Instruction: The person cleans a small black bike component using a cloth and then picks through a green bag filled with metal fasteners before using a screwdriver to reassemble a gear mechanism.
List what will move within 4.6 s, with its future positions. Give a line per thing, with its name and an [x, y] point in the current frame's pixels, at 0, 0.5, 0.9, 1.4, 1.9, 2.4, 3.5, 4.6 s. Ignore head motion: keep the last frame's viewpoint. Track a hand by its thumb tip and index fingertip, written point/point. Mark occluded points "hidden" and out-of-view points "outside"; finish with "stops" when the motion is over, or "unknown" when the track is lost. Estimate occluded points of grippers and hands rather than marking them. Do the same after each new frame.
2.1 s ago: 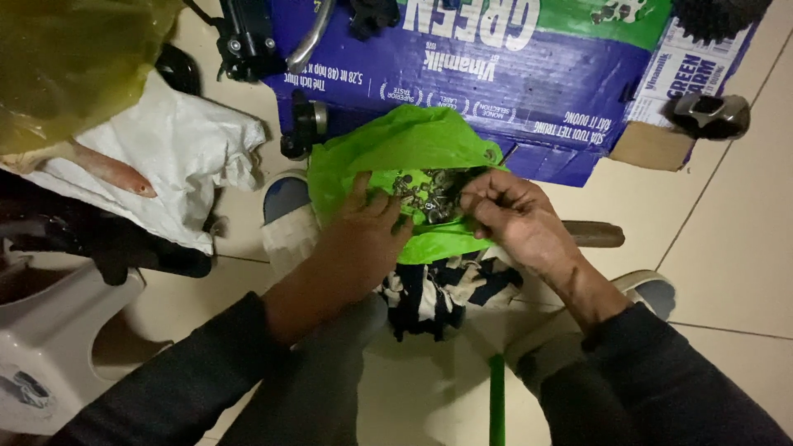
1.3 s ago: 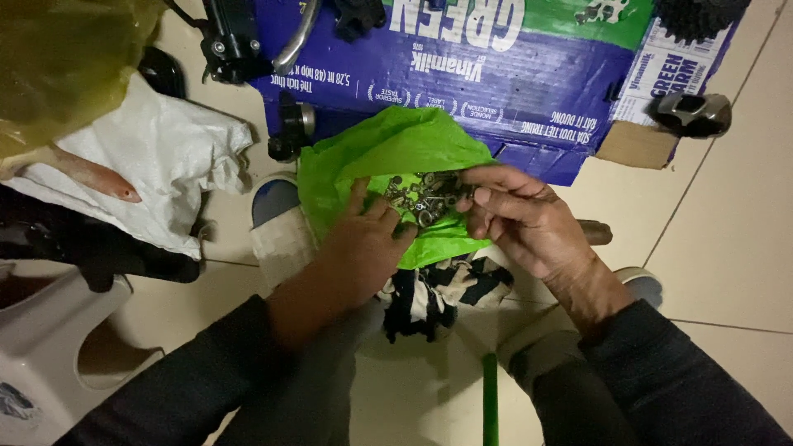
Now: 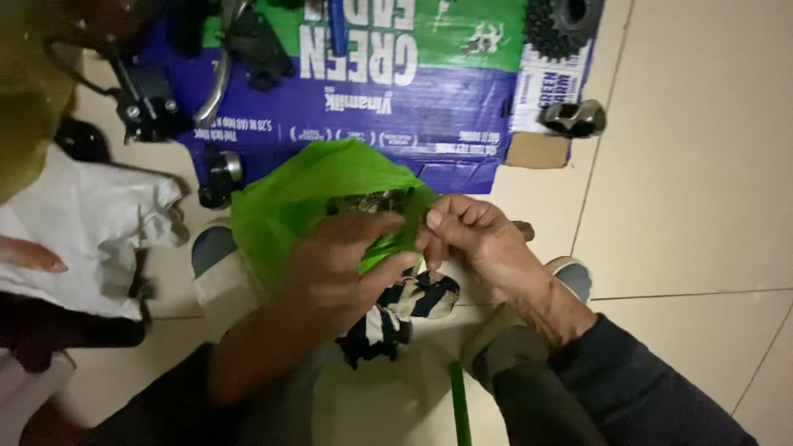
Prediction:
green plastic bag: [325, 198] [338, 199] [338, 199] [338, 199] [338, 199] [338, 199] [379, 230] [370, 220]
small dark screw: [424, 221] [466, 240] [510, 229] [617, 276] [600, 272] [550, 161] [520, 126] [514, 132]
left hand: [410, 255]/[408, 218] [459, 240]/[463, 229] [510, 221]/[508, 211] [555, 154]/[583, 99] [552, 137]/[581, 82] [493, 160]/[502, 132] [418, 173]/[422, 151] [339, 194]/[339, 154]
right hand: [427, 217]/[426, 230] [470, 235]/[469, 246] [519, 230]/[513, 229] [627, 281]/[628, 281] [612, 278]/[608, 271] [550, 174]/[552, 163] [514, 133]/[521, 128] [508, 142]/[518, 131]

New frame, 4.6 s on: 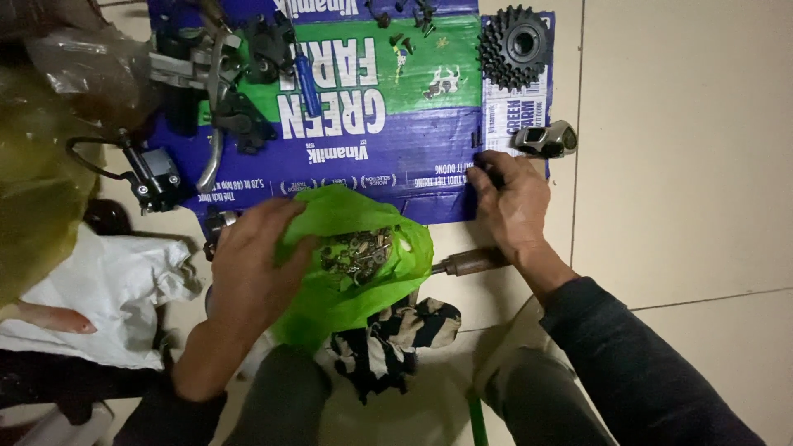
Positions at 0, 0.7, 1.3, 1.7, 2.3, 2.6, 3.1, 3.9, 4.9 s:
green plastic bag: [347, 258] [348, 257] [350, 256] [351, 257] [304, 253] stops
black and silver bike clamp component: [545, 140] [545, 140] [551, 138] [543, 139] [456, 213] [452, 212] [443, 206] [447, 210] [469, 220]
small dark screw: [477, 161] [480, 159] hidden hidden [481, 210] [475, 215] [480, 210] [465, 218] [480, 225]
left hand: [311, 239]/[304, 204] [314, 238]/[307, 204] [317, 239]/[309, 206] [319, 234]/[313, 202] [447, 225]/[437, 198] [450, 229]/[438, 194] [444, 229]/[434, 199] [438, 237]/[423, 192] [467, 273]/[436, 210]
right hand: [473, 171]/[481, 160] [484, 165]/[486, 163] [539, 161]/[546, 162] [554, 158]/[554, 162] [487, 219]/[482, 206] [474, 224]/[467, 209] [493, 213]/[478, 216] [473, 220]/[470, 216] [492, 225]/[486, 220]

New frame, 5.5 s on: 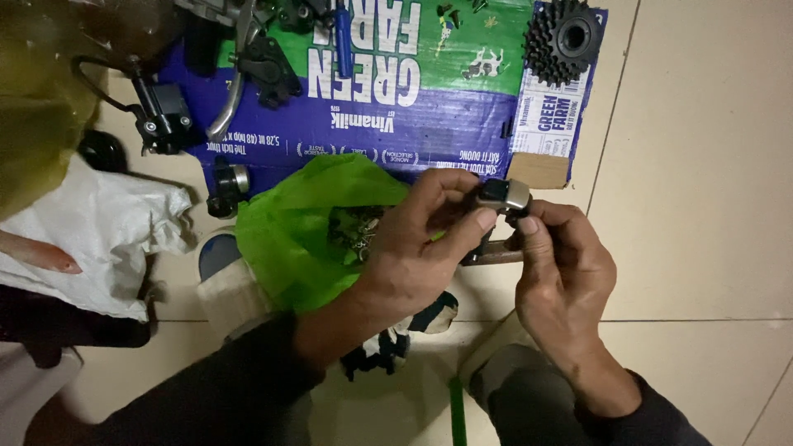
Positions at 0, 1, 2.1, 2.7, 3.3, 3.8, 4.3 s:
black and silver bike clamp component: [499, 208] [492, 210] [489, 212] [460, 203] [431, 178] [423, 163] [421, 167]
wooden-handled screwdriver: [488, 253] [488, 253] [488, 253] [488, 253] [505, 269] [568, 317] [563, 307]
small dark screw: [515, 219] [505, 226] [501, 229] hidden hidden hidden [447, 177]
left hand: [487, 217]/[477, 190] [481, 214]/[480, 180] [480, 215]/[483, 180] [474, 218]/[470, 175] [449, 203]/[452, 146] [438, 186]/[439, 130] [440, 186]/[438, 130]
right hand: [528, 221]/[524, 215] [517, 226]/[512, 227] [515, 231]/[509, 236] [492, 249]/[492, 226] [525, 287]/[523, 250] [574, 364]/[595, 332] [570, 353]/[592, 319]

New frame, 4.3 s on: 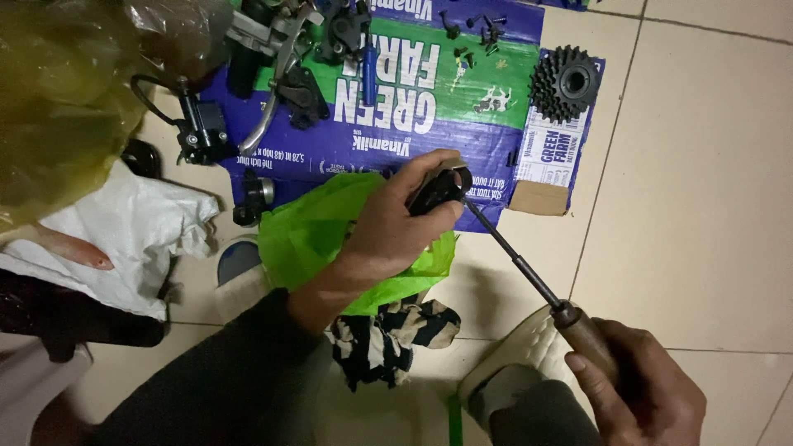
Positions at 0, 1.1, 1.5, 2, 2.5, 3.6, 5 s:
black and silver bike clamp component: [441, 188] [441, 201] [442, 204] [443, 204] [440, 200] [449, 210] [451, 210]
small dark screw: [463, 198] [457, 209] [458, 213] [459, 213] [456, 212] [458, 220] [460, 221]
left hand: [457, 206]/[457, 158] [452, 216]/[458, 166] [458, 219]/[459, 169] [456, 221]/[460, 171] [455, 219]/[458, 170] [455, 227]/[467, 176] [457, 229]/[472, 176]
right hand: [569, 363]/[589, 333] [593, 356]/[618, 323] [585, 369]/[612, 331] [582, 374]/[607, 334] [579, 372]/[608, 333] [588, 352]/[597, 335] [575, 361]/[574, 349]

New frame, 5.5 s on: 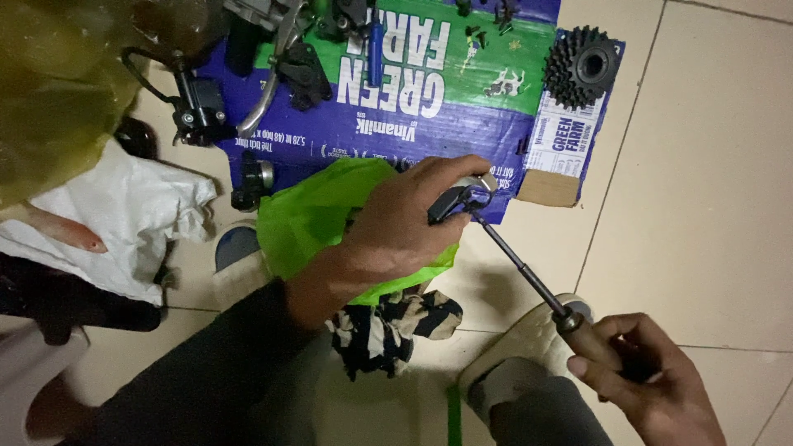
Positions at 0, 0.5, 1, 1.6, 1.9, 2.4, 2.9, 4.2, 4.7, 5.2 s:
right hand: [570, 363]/[586, 347] [594, 347]/[571, 349] [579, 362]/[583, 337] [600, 344]/[577, 345] [594, 343]/[587, 368] [572, 363]/[577, 336] [576, 358]/[589, 336] [591, 343]/[574, 317] [573, 355]/[583, 333] [574, 350]/[574, 340]

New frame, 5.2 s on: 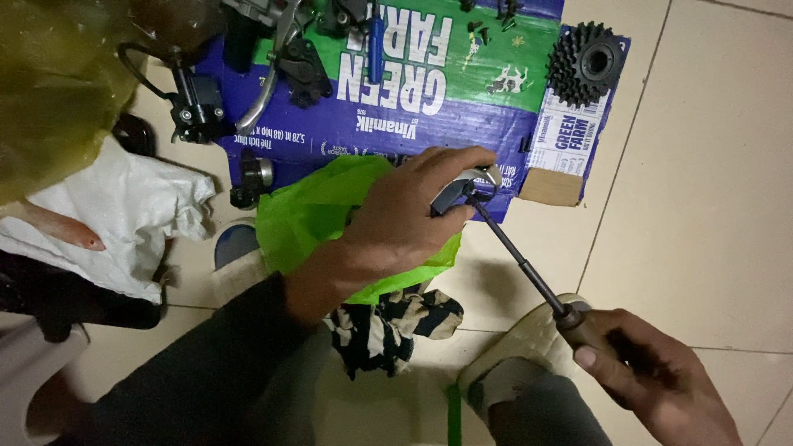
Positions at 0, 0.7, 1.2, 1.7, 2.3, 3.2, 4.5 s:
black and silver bike clamp component: [465, 188] [464, 185] [494, 215] [506, 226] [489, 207] [461, 182] [479, 181]
wooden-handled screwdriver: [567, 318] [582, 312] [587, 239] [589, 241] [577, 248] [555, 319] [573, 319]
small dark screw: [473, 199] [479, 195] [518, 224] [526, 233] [508, 218] [479, 194] [484, 200]
left hand: [470, 209]/[491, 152] [476, 207]/[488, 150] [501, 244]/[520, 179] [507, 255]/[533, 190] [502, 233]/[510, 178] [484, 207]/[480, 147] [470, 203]/[502, 155]
right hand: [575, 351]/[576, 341] [579, 353]/[594, 322] [526, 238]/[526, 231] [527, 243]/[533, 242] [528, 264]/[541, 260] [550, 352]/[549, 302] [546, 330]/[572, 301]

